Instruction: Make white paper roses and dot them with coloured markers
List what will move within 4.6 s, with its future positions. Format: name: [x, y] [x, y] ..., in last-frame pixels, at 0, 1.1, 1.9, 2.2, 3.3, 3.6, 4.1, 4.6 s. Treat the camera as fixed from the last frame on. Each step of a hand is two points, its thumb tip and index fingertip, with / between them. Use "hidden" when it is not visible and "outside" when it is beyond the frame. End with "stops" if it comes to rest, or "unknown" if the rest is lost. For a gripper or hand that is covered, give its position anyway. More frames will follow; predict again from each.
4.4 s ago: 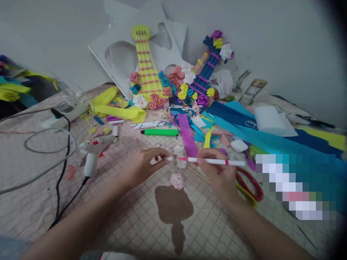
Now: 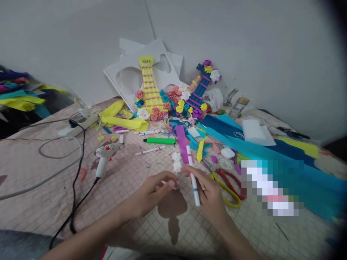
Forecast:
white marker with blue and purple ends: [193, 177] [255, 168] [218, 164] [201, 157] [204, 165] stops
dotted white paper rose: [175, 184] [175, 184] [175, 184] [180, 157] [175, 162] stops
white marker cap: [197, 201] [156, 204] [150, 164] stops
left hand: [174, 182]/[178, 185] [159, 191]/[149, 215] [176, 192]/[177, 181] [178, 165]/[179, 151] [176, 170]/[177, 158] stops
right hand: [193, 180]/[184, 169] [236, 162]/[238, 174] [206, 159]/[202, 157] [186, 152]/[187, 148] [187, 164]/[188, 162] [186, 165]/[185, 163] [187, 164]/[186, 163] [186, 167]/[184, 166]

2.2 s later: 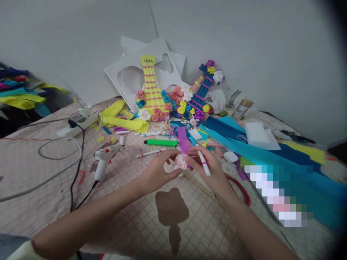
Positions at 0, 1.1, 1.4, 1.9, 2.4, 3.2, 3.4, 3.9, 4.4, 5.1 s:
white marker with blue and purple ends: [204, 163] [207, 172] [206, 172] [206, 172] [205, 174] [209, 175] [207, 175] [210, 171] [214, 168] [212, 168]
dotted white paper rose: [182, 162] [177, 167] [177, 168] [177, 167] [177, 168] [176, 165] [176, 164] [176, 163] [177, 164] [178, 166]
left hand: [180, 170]/[181, 156] [178, 175]/[178, 162] [178, 176]/[179, 162] [178, 176]/[179, 162] [178, 176]/[178, 163] [178, 173]/[177, 161] [178, 173]/[176, 160] [178, 172]/[176, 159] [178, 174]/[178, 160] [177, 175]/[179, 162]
right hand: [188, 157]/[189, 153] [189, 170]/[190, 168] [188, 170]/[187, 169] [189, 170]/[188, 168] [188, 173]/[186, 171] [191, 172]/[189, 170] [189, 172]/[188, 171] [192, 169]/[191, 167] [198, 164]/[197, 163] [198, 165]/[197, 164]

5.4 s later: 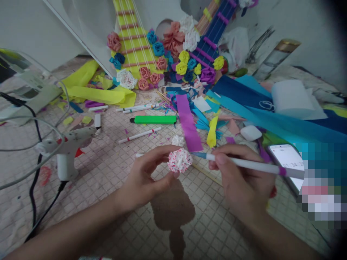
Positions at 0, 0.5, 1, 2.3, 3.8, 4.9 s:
white marker with blue and purple ends: [250, 165] [257, 170] [253, 172] [244, 181] [234, 191] [243, 196]
dotted white paper rose: [179, 160] [178, 159] [180, 162] [181, 167] [179, 167] [180, 162]
right hand: [217, 156]/[216, 156] [216, 160]/[215, 161] [213, 162]/[212, 161] [205, 168]/[203, 167] [196, 179]/[194, 178] [203, 183]/[201, 185]

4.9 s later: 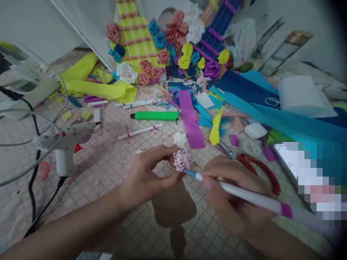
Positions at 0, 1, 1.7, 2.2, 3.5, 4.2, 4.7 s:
white marker with blue and purple ends: [252, 196] [264, 191] [260, 185] [251, 194] [265, 198] [267, 186] [262, 185]
dotted white paper rose: [183, 160] [183, 161] [184, 164] [183, 161] [180, 154] [178, 150] [178, 152]
left hand: [181, 172]/[183, 153] [183, 174]/[184, 153] [182, 176]/[186, 155] [178, 171]/[187, 155] [183, 169]/[182, 148] [180, 162]/[179, 146] [180, 163]/[179, 147]
right hand: [207, 182]/[206, 184] [214, 173]/[213, 177] [210, 168]/[209, 169] [203, 177]/[202, 175] [215, 177]/[214, 176] [215, 169]/[216, 167] [219, 169]/[217, 167]

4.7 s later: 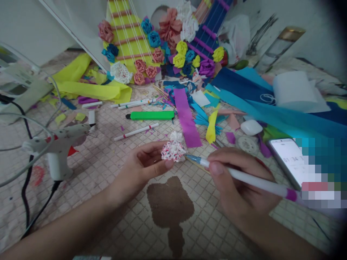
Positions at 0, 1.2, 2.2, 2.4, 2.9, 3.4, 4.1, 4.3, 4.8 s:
white marker with blue and purple ends: [255, 182] [253, 189] [259, 181] [265, 184] [254, 183] [260, 186] [270, 190] [262, 188] [259, 194]
dotted white paper rose: [173, 152] [178, 159] [180, 162] [180, 162] [180, 164] [180, 163] [178, 159] stops
left hand: [175, 163]/[174, 147] [181, 176]/[180, 152] [180, 178]/[181, 153] [179, 178]/[181, 153] [178, 180]/[183, 154] [179, 179]/[183, 154] [179, 173]/[178, 151] stops
right hand: [213, 167]/[211, 165] [208, 175]/[207, 176] [215, 167]/[212, 167] [220, 166]/[216, 166] [208, 169]/[207, 167] unknown

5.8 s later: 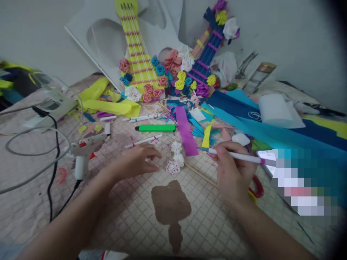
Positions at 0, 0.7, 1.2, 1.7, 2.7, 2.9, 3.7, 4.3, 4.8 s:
white marker with blue and purple ends: [244, 157] [223, 166] [208, 169] [211, 176] [231, 152] [210, 155] [206, 166] [236, 150] [196, 166]
dotted white paper rose: [173, 168] [173, 168] [173, 168] [160, 161] [142, 152] [141, 153] [139, 155] [139, 155] hidden
white marker cap: [152, 156] [163, 155] [169, 165] [172, 168] [199, 134] [210, 125] [227, 154] [269, 161] [193, 176]
left hand: [158, 167]/[161, 160] [162, 158]/[163, 156] [170, 169]/[172, 166] [175, 173]/[176, 175] [148, 156]/[148, 145] [165, 160]/[169, 150] [184, 184]/[194, 195] [168, 167]/[162, 179] [167, 167]/[170, 155]
right hand: [218, 148]/[216, 151] [199, 159]/[200, 157] [186, 169]/[187, 166] [186, 177]/[185, 171] [213, 145]/[211, 142] [201, 157]/[198, 140] [190, 160]/[189, 177] [229, 138]/[220, 141] [183, 162]/[188, 159]

